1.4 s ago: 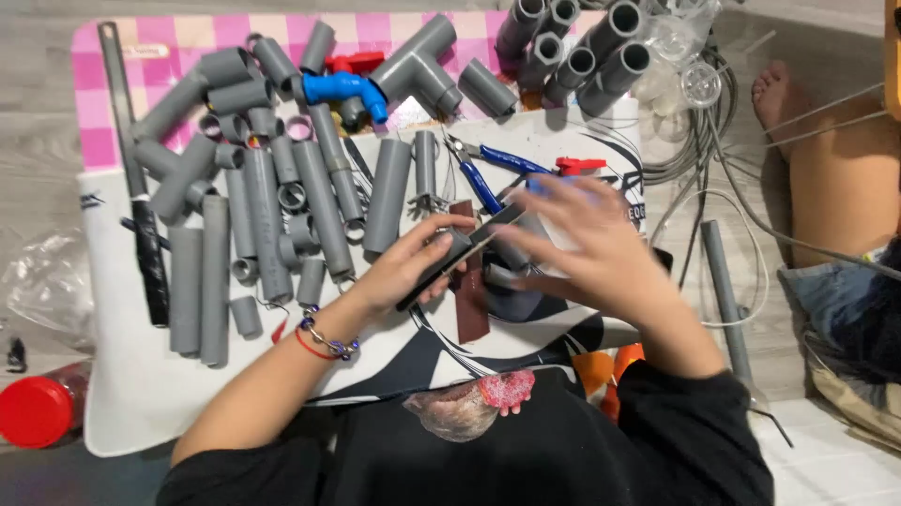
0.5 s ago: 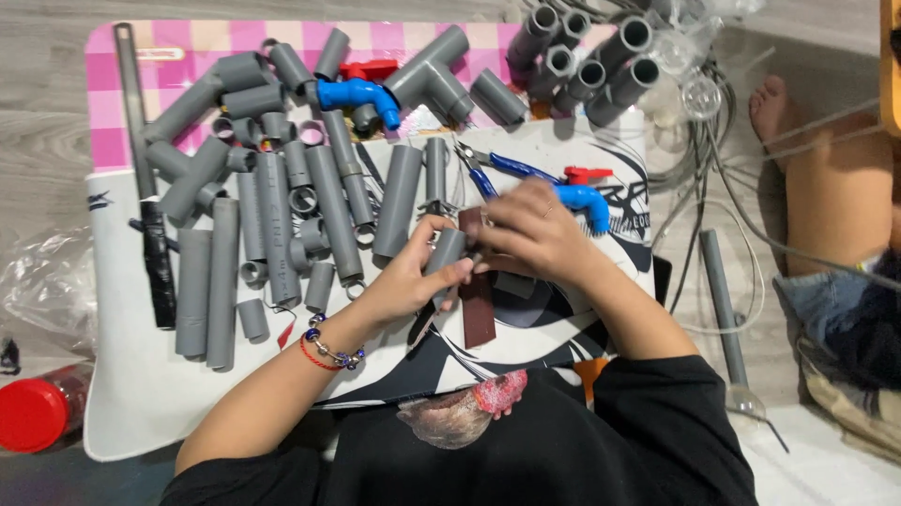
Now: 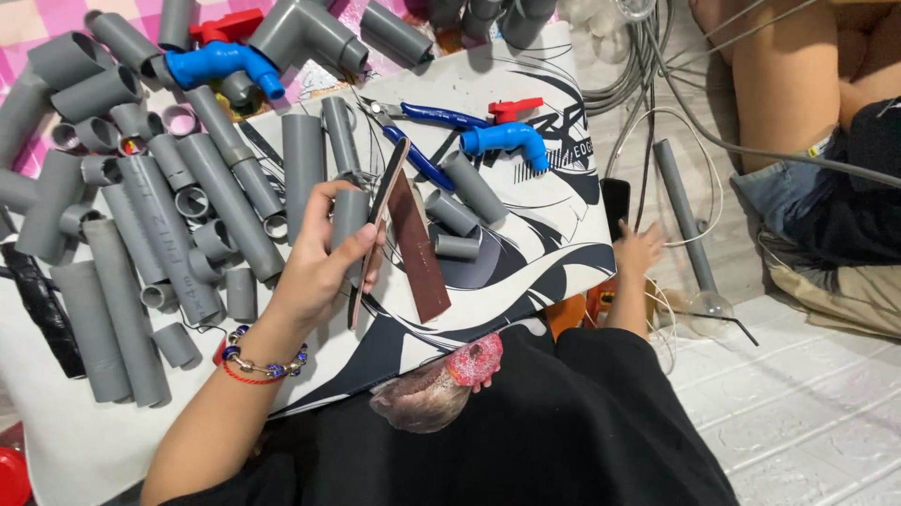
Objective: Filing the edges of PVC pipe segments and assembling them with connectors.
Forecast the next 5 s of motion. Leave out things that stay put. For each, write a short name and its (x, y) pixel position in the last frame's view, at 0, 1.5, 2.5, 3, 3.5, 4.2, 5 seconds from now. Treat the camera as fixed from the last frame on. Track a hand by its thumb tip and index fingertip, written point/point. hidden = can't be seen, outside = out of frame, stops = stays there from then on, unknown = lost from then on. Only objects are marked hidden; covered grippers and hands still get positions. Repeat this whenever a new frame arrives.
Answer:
short gray PVC pipe with angled tip: (349, 229) (345, 230) (317, 227) stops
long black nail file: (377, 232) (370, 231) (340, 223) stops
left hand: (371, 234)/(355, 190) (366, 235)/(357, 186) (318, 228)/(330, 180) stops
right hand: (645, 207)/(648, 175) outside outside/(394, 499) outside outside outside (359, 504)/(389, 500)

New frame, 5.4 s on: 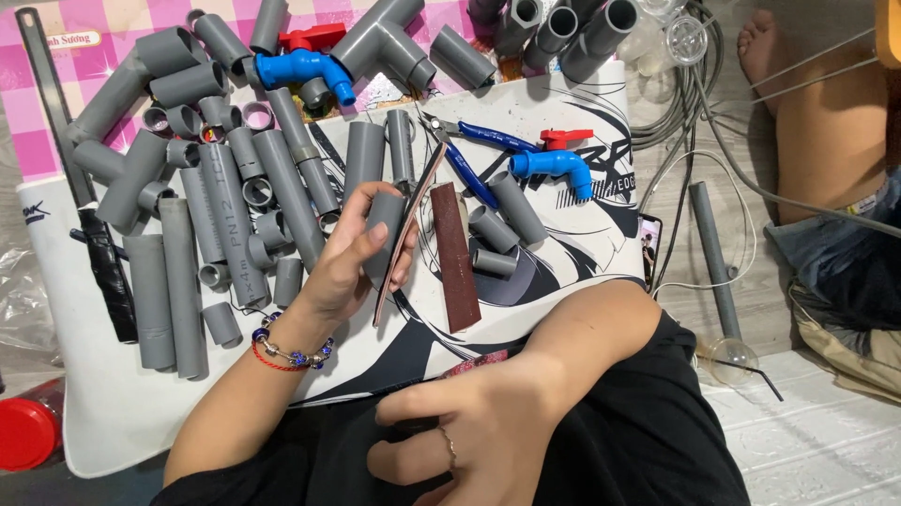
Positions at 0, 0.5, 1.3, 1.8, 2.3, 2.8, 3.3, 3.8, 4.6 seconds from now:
short gray PVC pipe with angled tip: (381, 232) (383, 232) (382, 235) (384, 234) (383, 235) (384, 236) (383, 235) (407, 235) (394, 210)
long black nail file: (405, 232) (407, 232) (407, 232) (408, 232) (407, 232) (409, 234) (408, 233) (414, 264) (464, 202)
left hand: (386, 231)/(398, 191) (387, 230)/(397, 193) (386, 234)/(398, 193) (389, 233)/(401, 195) (387, 233)/(400, 195) (389, 233)/(399, 196) (387, 233)/(400, 195) (392, 216)/(412, 195) (377, 211)/(390, 177)
right hand: (406, 501)/(445, 495) (416, 498)/(450, 495) (393, 481)/(451, 484) (395, 492)/(392, 494) (409, 484)/(450, 494) (415, 481)/(452, 493) (365, 458)/(349, 441) (428, 236)/(424, 208) (493, 177)/(501, 159)

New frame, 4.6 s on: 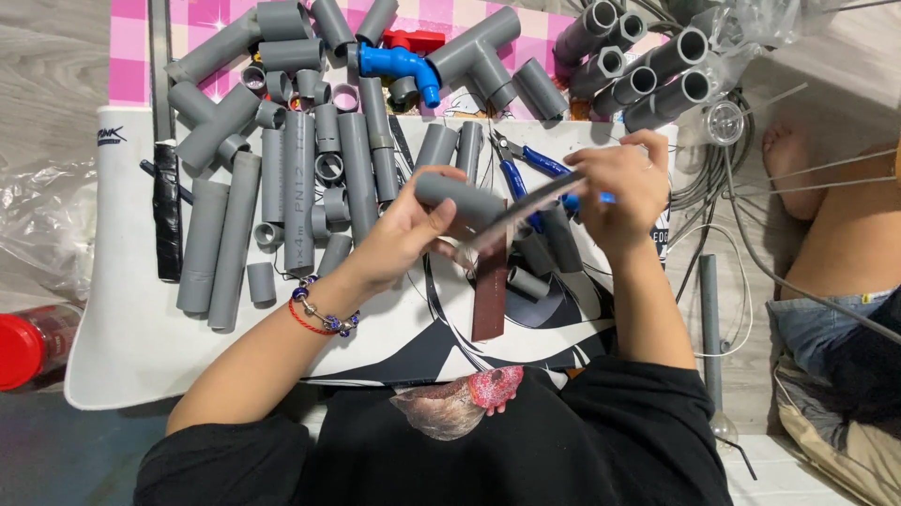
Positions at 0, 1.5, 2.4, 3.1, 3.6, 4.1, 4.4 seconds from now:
short gray PVC pipe with angled tip: (462, 201) (427, 213) (444, 241) (438, 229) (445, 189) (471, 187) (487, 199)
long black nail file: (532, 207) (501, 216) (470, 270) (541, 189) (494, 234) (493, 222) (528, 208)
left hand: (450, 197)/(462, 170) (453, 211)/(461, 191) (471, 213)/(460, 218) (463, 207)/(452, 205) (479, 171)/(468, 161) (486, 199)/(485, 129) (494, 206)/(502, 137)
right hand: (569, 189)/(574, 175) (518, 202)/(510, 170) (497, 236)/(493, 235) (560, 173)/(554, 166) (512, 214)/(498, 211) (493, 234)/(512, 198) (525, 208)/(536, 203)

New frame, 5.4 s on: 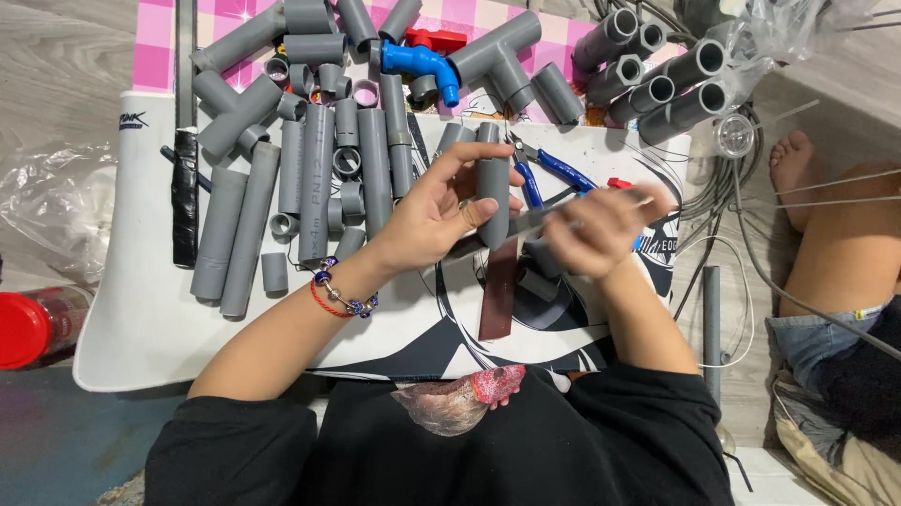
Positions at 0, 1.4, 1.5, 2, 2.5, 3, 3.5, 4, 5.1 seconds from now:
long black nail file: (546, 219) (534, 237) (569, 215) (527, 244) (551, 232) (545, 234) (525, 247) (523, 242) (540, 223)
left hand: (496, 199)/(508, 147) (501, 213)/(517, 154) (500, 210)/(515, 153) (502, 212)/(517, 153) (501, 211)/(516, 153) (501, 213)/(513, 155) (505, 217)/(520, 162) (499, 207)/(511, 149) (496, 196)/(492, 138)
right hand: (549, 208)/(542, 227) (554, 224)/(545, 243) (584, 201)/(570, 221) (541, 235)/(531, 250) (556, 223)/(552, 236) (566, 228)/(553, 241) (540, 232)/(530, 247) (520, 239)/(537, 235) (542, 216)/(537, 229)

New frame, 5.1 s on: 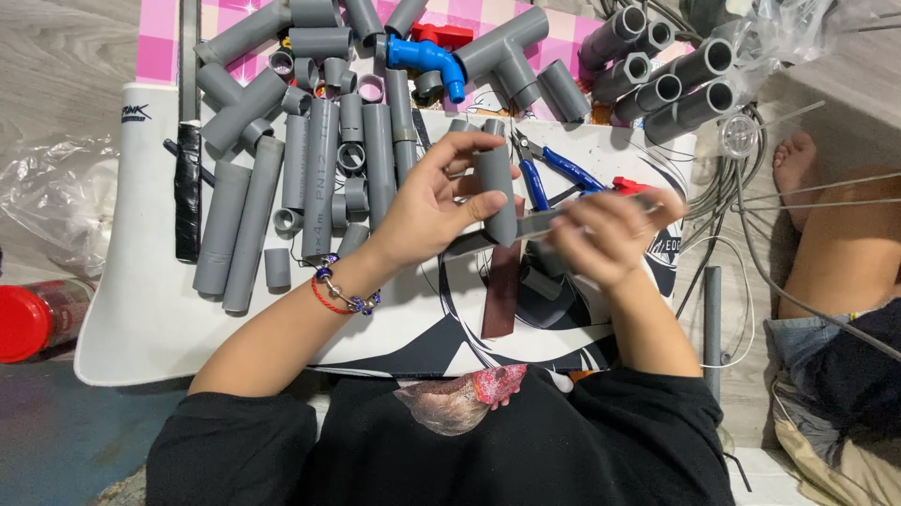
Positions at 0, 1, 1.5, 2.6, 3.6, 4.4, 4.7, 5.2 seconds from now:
long black nail file: (546, 222) (549, 235) (517, 251) (582, 220) (538, 236) (645, 202) (540, 234) (678, 167)
right hand: (548, 215)/(543, 228) (556, 224)/(554, 241) (505, 246)/(508, 245) (578, 198)/(573, 216) (528, 229)/(521, 230) (678, 201)/(626, 202) (520, 236)/(526, 226) (680, 179)/(666, 175)

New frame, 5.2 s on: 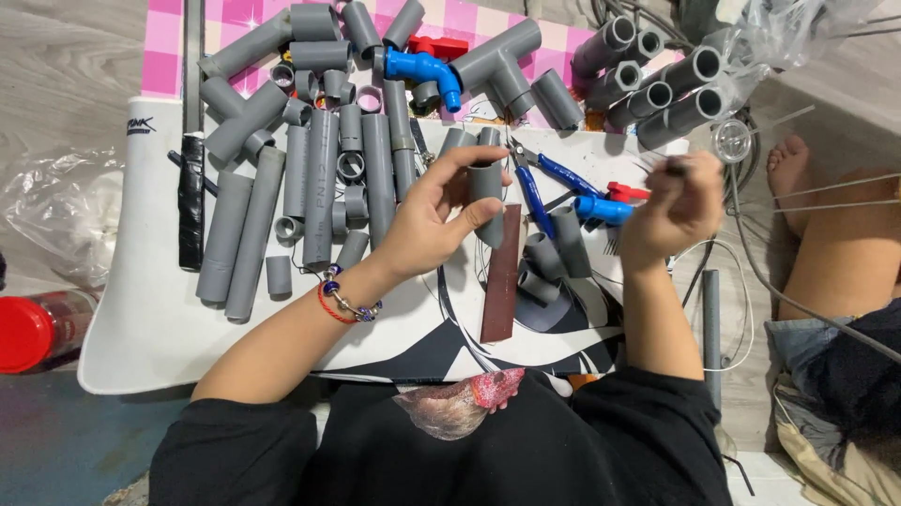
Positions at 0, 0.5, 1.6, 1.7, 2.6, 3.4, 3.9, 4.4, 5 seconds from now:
short gray PVC pipe with angled tip: (486, 202) (498, 209) (477, 188) (483, 206) (512, 271) (520, 239) (502, 235) (510, 214) (510, 208)
long black nail file: (670, 169) (539, 269) (549, 263) (555, 254) (582, 272) (581, 278) (552, 277) (543, 239) (557, 244)
left hand: (499, 204)/(502, 150) (510, 212)/(510, 158) (481, 174)/(482, 126) (481, 180)/(501, 154) (486, 324)/(550, 198) (493, 242)/(547, 204) (495, 205)/(545, 203) (505, 224)/(518, 152) (508, 217)/(512, 149)
right hand: (671, 180)/(659, 176) (509, 244)/(533, 238) (529, 222)/(545, 221) (524, 231)/(545, 201) (517, 286)/(518, 232) (521, 259)/(543, 219) (507, 252)/(535, 218) (519, 228)/(527, 238) (525, 244)/(527, 247)

